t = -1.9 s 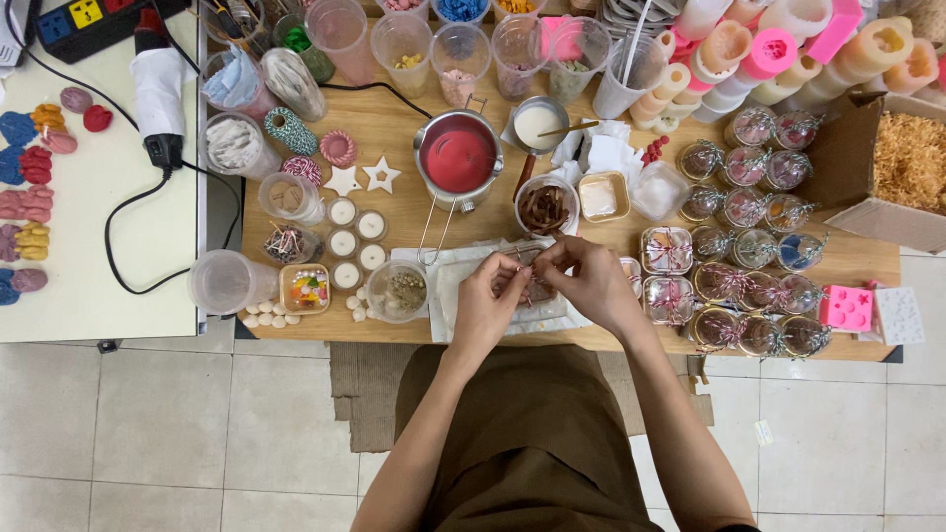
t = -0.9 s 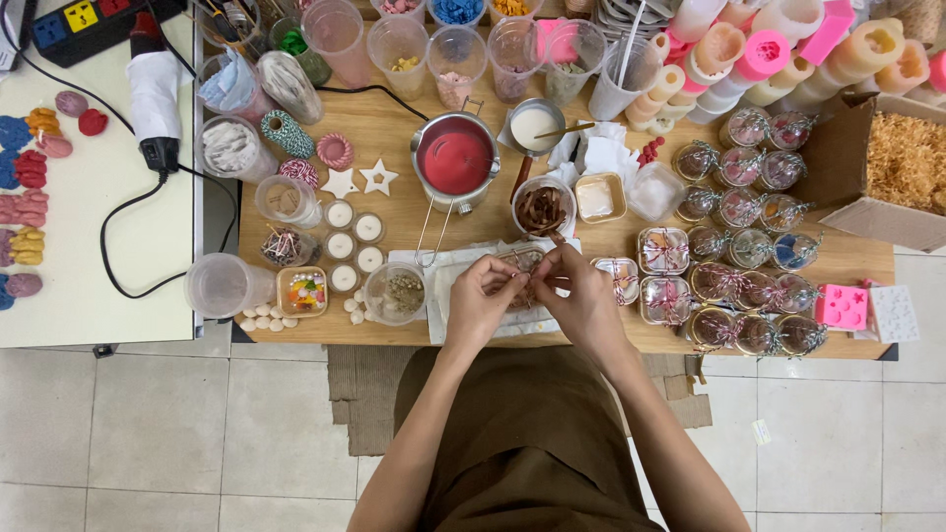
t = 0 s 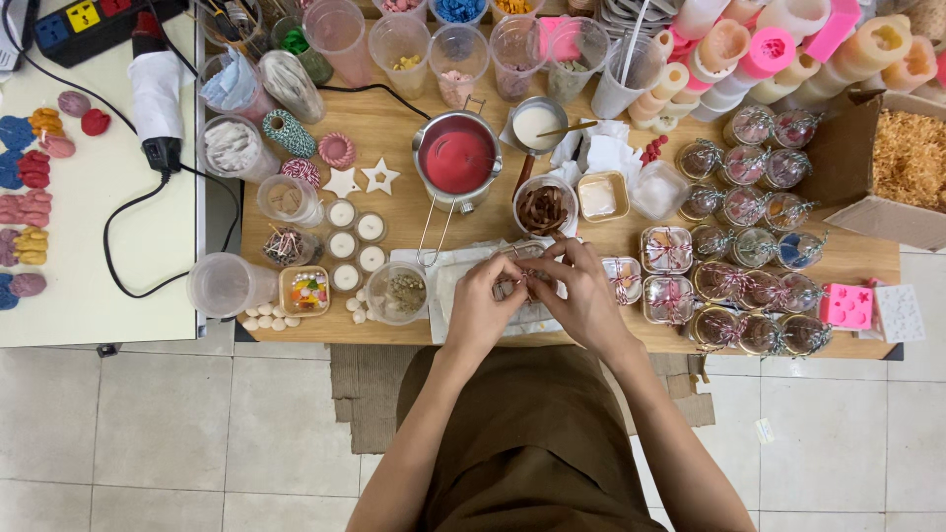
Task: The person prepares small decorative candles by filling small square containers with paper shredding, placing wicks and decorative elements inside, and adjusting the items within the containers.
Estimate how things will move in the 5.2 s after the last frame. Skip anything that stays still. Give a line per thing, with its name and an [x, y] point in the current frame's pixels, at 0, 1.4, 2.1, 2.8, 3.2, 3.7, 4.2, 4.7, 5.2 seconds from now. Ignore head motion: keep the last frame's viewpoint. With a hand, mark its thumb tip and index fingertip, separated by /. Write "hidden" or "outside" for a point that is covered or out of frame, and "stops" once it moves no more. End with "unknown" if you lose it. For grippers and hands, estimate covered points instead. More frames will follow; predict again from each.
left hand: [522, 285]/[514, 278] [518, 278]/[514, 275] [518, 290]/[506, 292] [507, 289]/[494, 283] [507, 295]/[488, 265] [498, 304]/[487, 287] [515, 319]/[504, 314] [516, 379]/[511, 351] [520, 382]/[513, 356]
right hand: [532, 284]/[524, 260] [540, 276]/[541, 269] [555, 280]/[566, 277] [561, 277]/[570, 263] [565, 262]/[552, 235] [564, 270]/[569, 263] [558, 315]/[567, 310] [530, 309]/[590, 254] [519, 313]/[578, 247]

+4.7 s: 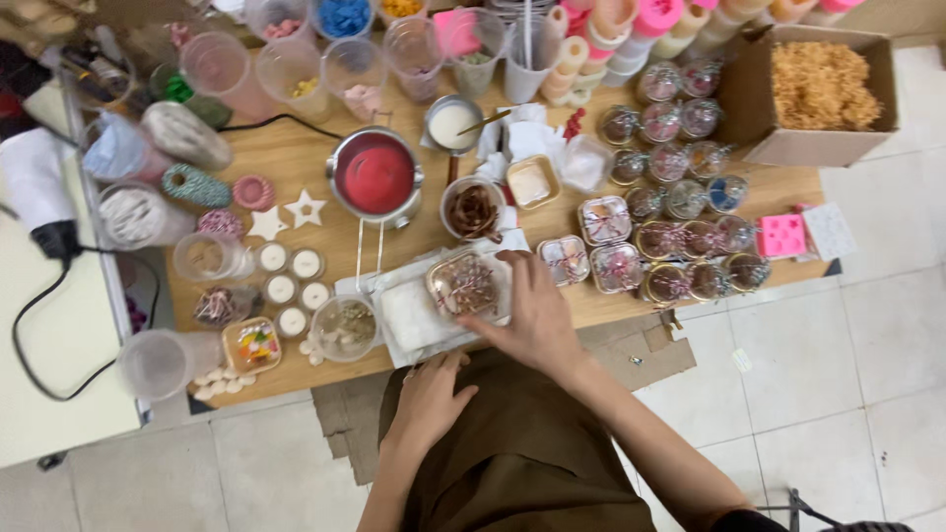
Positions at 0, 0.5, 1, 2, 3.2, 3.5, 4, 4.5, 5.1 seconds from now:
square lidded container tied with red-white twine: [463, 287] [466, 287] [612, 333] [581, 303] [571, 297] stops
open tan square container: [532, 182] [532, 182] [532, 182] [532, 182] [532, 182] [519, 180] [540, 160] [490, 226] [441, 295]
left hand: [474, 388]/[464, 361] [479, 389]/[468, 365] [494, 385]/[483, 365] [511, 378]/[498, 365] [482, 380]/[470, 366] [470, 380]/[459, 367] [447, 379]/[435, 368] [431, 383]/[418, 372] [426, 384]/[413, 372]
right hand: [466, 319]/[511, 252] [457, 325]/[499, 246] [598, 363]/[638, 309] [562, 321]/[621, 293] [557, 187]/[569, 181] [539, 185]/[552, 184] [561, 168]/[569, 157] [512, 246]/[508, 222] [463, 305]/[466, 285]

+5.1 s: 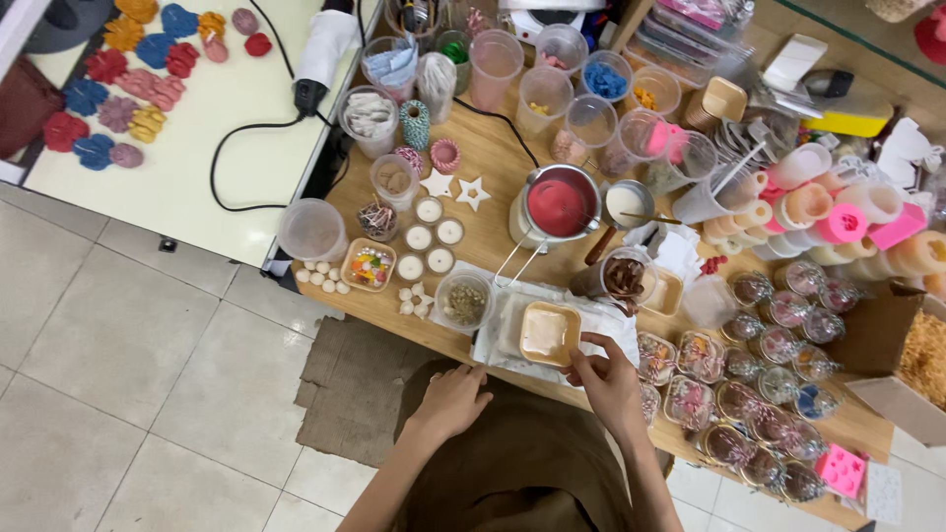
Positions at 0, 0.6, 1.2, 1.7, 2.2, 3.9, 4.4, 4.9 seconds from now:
left hand: [487, 397]/[479, 380] [485, 396]/[474, 382] [509, 416]/[500, 394] [501, 434]/[497, 412] [567, 406]/[570, 399] unknown
right hand: [575, 350]/[579, 337] [604, 337]/[613, 324] [630, 348]/[634, 333] [679, 348]/[682, 336] outside outside outside outside

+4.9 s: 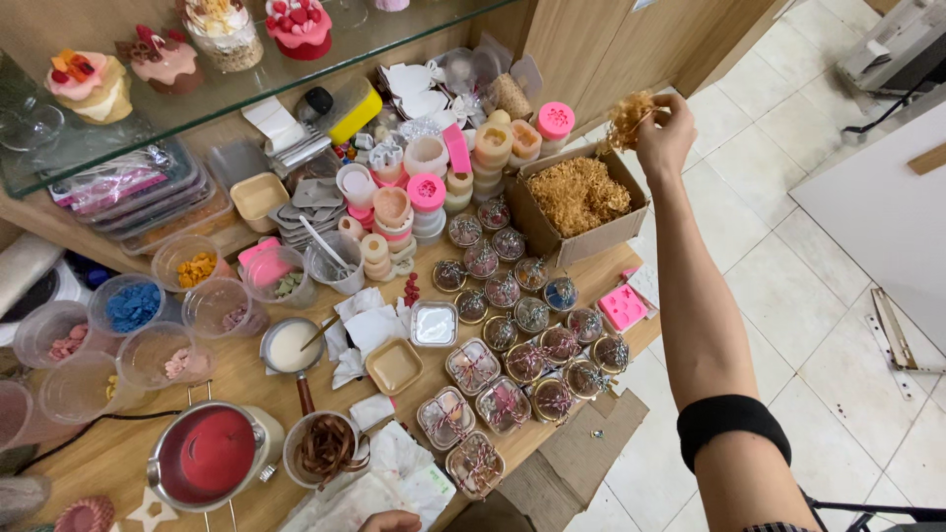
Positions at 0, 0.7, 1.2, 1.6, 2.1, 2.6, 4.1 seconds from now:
bunch of tan shredded paper: [633, 118] [663, 82] [375, 422] outside outside outside outside
right hand: [647, 111]/[649, 103] [689, 76]/[701, 40] [400, 406]/[383, 369] outside outside outside outside

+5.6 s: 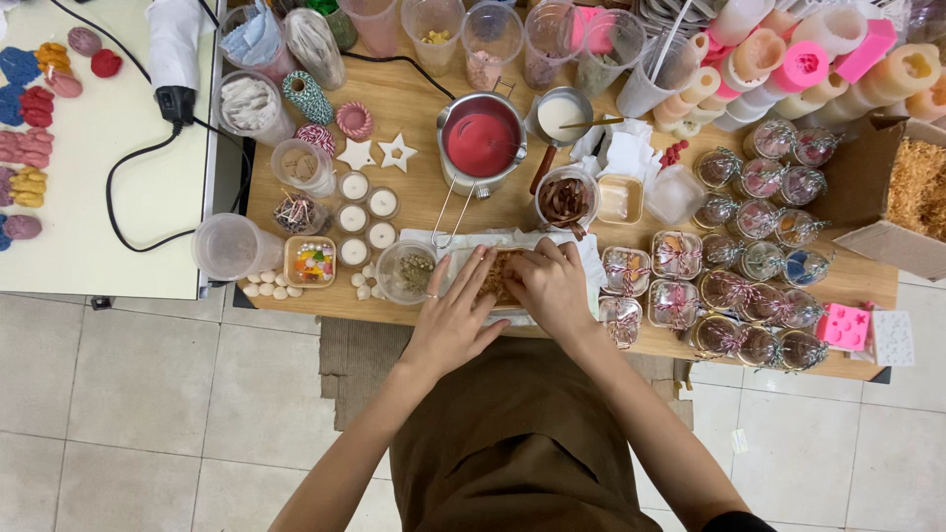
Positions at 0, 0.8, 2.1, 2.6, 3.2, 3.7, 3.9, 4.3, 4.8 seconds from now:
clear plastic cup of brown ribbons: [565, 201] [565, 201] [565, 201] [565, 201] [565, 201] [565, 201] [565, 201] [557, 201] [592, 193]
left hand: [504, 323]/[484, 304] [495, 331]/[486, 306] [497, 322]/[492, 289] [483, 314]/[490, 289] [492, 323]/[480, 291] [500, 319]/[494, 296] [500, 318]/[493, 293] [449, 263]/[423, 234] [439, 269]/[416, 242]
right hand: [510, 281]/[514, 274] [518, 293]/[519, 282] [519, 287]/[506, 268] [520, 290]/[511, 270] [505, 289]/[493, 265] [511, 292]/[503, 270] [518, 289]/[512, 268] [549, 221]/[576, 153] [569, 215]/[612, 143]

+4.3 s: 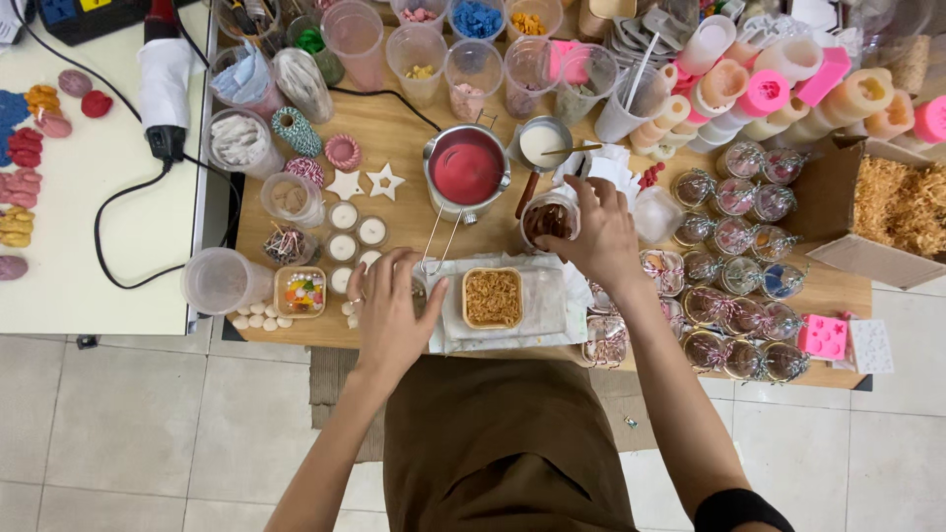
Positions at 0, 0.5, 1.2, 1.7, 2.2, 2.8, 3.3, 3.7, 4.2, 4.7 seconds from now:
clear plastic cup of brown ribbons: [550, 222] [586, 214] [683, 224] [622, 197] [580, 174] [583, 178] [572, 110] [334, 150] [363, 201] [377, 214]
left hand: [445, 284]/[419, 256] [434, 289]/[412, 263] [424, 291]/[405, 268] [419, 293]/[400, 270] [405, 299]/[386, 275] [411, 208]/[418, 207] [356, 224]/[363, 213] [310, 337]/[319, 320] [335, 337]/[341, 321] [421, 341]/[365, 276]
right hand: [542, 242]/[567, 176] [561, 236]/[601, 167] [666, 236]/[720, 179] [605, 212]/[658, 148] [556, 198]/[598, 126] [566, 203]/[599, 129] [554, 155]/[597, 32] [336, 182]/[306, 88] [370, 226]/[331, 157] [375, 242]/[350, 174]

